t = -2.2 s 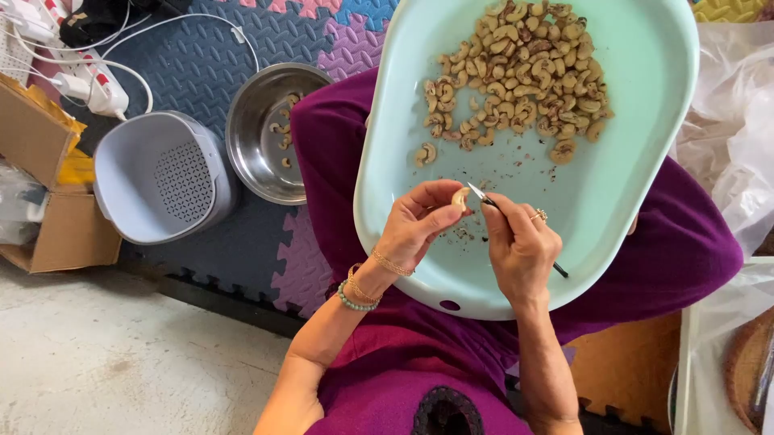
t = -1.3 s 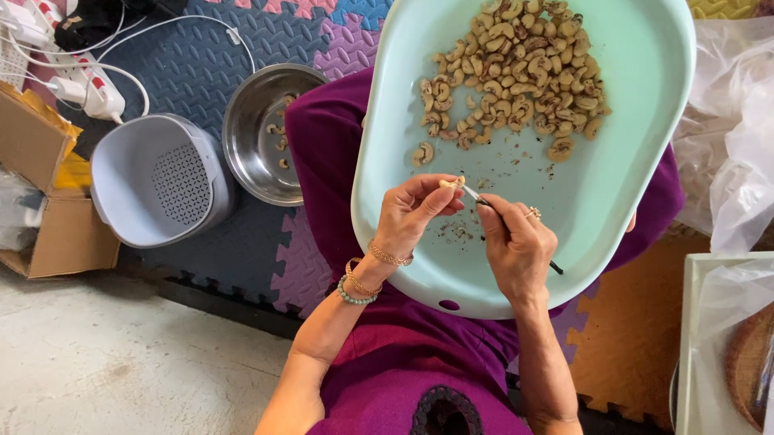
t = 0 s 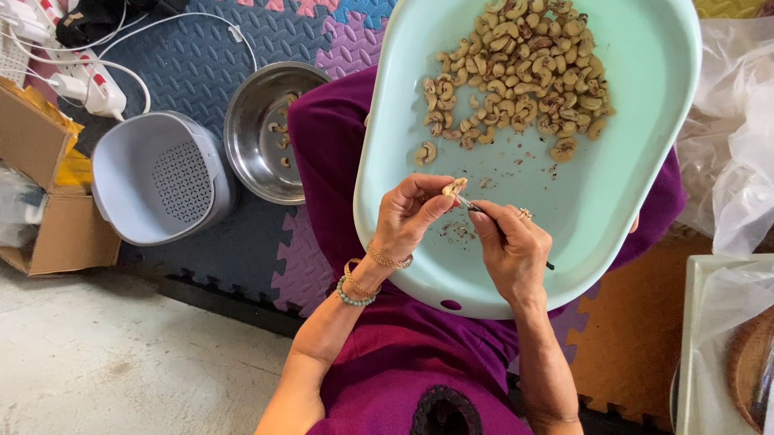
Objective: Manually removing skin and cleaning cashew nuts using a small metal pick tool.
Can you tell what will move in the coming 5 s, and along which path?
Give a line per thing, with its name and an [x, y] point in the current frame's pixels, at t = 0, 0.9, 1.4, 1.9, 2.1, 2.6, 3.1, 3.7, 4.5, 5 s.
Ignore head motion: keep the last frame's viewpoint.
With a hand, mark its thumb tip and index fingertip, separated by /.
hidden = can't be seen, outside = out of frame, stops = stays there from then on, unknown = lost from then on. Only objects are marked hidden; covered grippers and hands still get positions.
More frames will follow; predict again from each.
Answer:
right hand: [478, 213]/[471, 207] [481, 205]/[483, 197] [481, 210]/[476, 202] [479, 207]/[475, 198] [485, 205]/[483, 196] [481, 205]/[476, 201] [479, 205]/[482, 199] stops

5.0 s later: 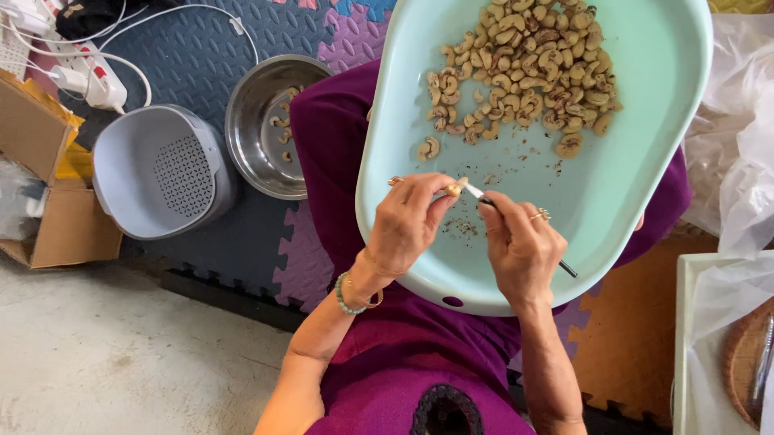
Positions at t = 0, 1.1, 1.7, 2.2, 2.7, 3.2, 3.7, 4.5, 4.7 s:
small metal pick knife with black handle: [498, 210] [508, 199] [520, 199] [520, 201] [516, 201] stops
cashew nut: hidden hidden [482, 124] [498, 171] [495, 171] [490, 173] stops
left hand: [455, 194]/[452, 183] [442, 85]/[450, 79] [481, 125]/[493, 116] [492, 179]/[502, 158] [484, 176]/[499, 158] [487, 189]/[495, 163] [485, 191]/[490, 169] stops
right hand: [487, 206]/[489, 198] [497, 199]/[499, 190] [512, 191]/[505, 185] [512, 190]/[506, 182] [511, 196]/[502, 192] [506, 197]/[499, 193] [505, 196]/[503, 187] [513, 198]/[503, 192] [513, 198]/[505, 192]

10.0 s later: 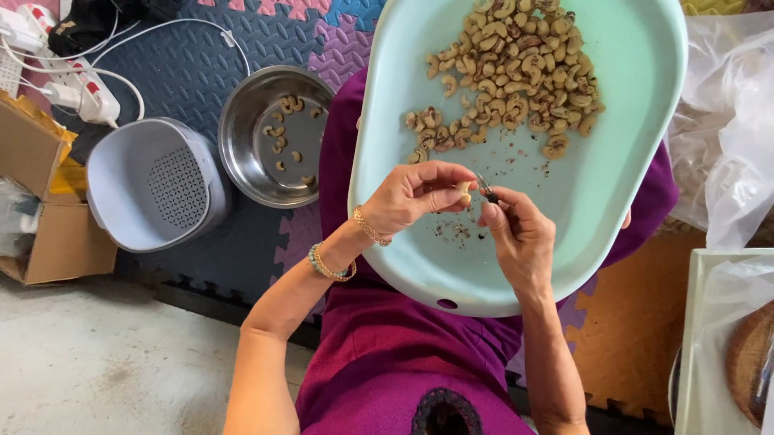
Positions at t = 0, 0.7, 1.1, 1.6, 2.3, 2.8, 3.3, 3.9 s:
small metal pick knife with black handle: [497, 204] [493, 218] [493, 219] [493, 219] [494, 217] [502, 212] [527, 204] [524, 202]
left hand: [459, 192]/[472, 176] [458, 198]/[471, 173] [459, 202]/[474, 178] [459, 204]/[477, 180] [454, 202]/[470, 178] [454, 199]/[466, 178] [308, 100]/[306, 80] [441, 100]/[447, 100]
right hand: [489, 204]/[483, 193] [486, 213]/[477, 204] [484, 214]/[475, 207] [489, 213]/[478, 206] [482, 212]/[481, 200] [494, 202]/[498, 193] [519, 199]/[520, 189] [517, 198]/[517, 188]

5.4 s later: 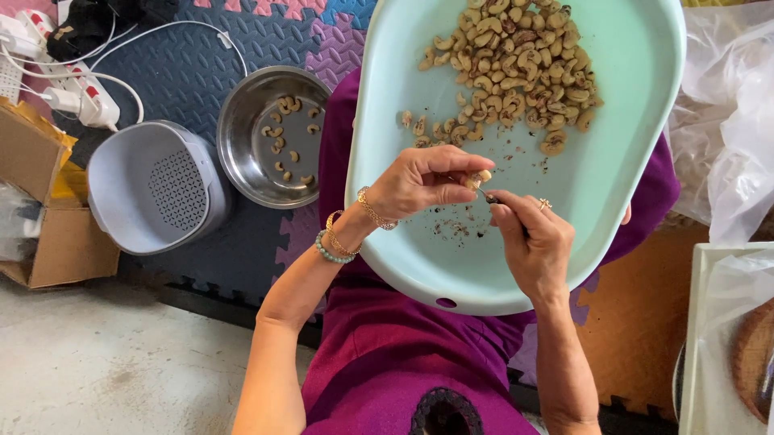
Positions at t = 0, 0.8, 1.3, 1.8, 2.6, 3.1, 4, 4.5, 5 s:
left hand: [472, 197]/[485, 162] [470, 201]/[482, 166] [468, 197]/[478, 161] [467, 195]/[477, 161] [466, 196]/[473, 166] [467, 194]/[468, 172] stops
right hand: [500, 202]/[490, 196] [500, 200]/[481, 202] [491, 201]/[487, 192] [487, 204]/[484, 195] [489, 199]/[482, 193] [488, 197]/[489, 184] [489, 212]/[481, 199] [484, 212]/[476, 200] [483, 206]/[476, 197]

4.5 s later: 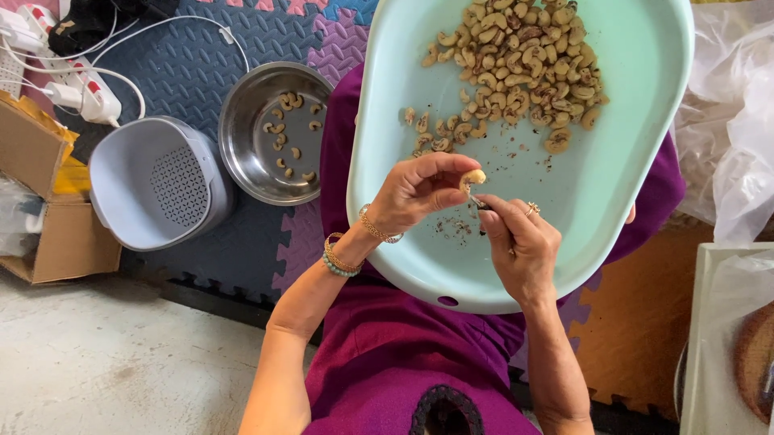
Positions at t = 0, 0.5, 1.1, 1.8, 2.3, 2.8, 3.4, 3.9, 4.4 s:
small metal pick knife with black handle: [492, 214] [493, 209] [498, 206] [489, 211] [486, 209] [492, 202] [511, 207] [501, 206] [497, 203]
left hand: [467, 198]/[476, 166] [467, 202]/[474, 171] [462, 198]/[474, 170] [461, 197]/[472, 169] [459, 198]/[468, 171] [466, 193]/[470, 164] [471, 181]/[481, 178] [477, 200]/[484, 172] [470, 200]/[478, 170]
right hand: [486, 210]/[478, 198] [486, 204]/[478, 195] [498, 204]/[484, 197] [483, 208]/[475, 200] [480, 205]/[470, 201] [485, 198]/[484, 183] [484, 194]/[488, 192] [481, 199]/[485, 193] [493, 201]/[484, 192]

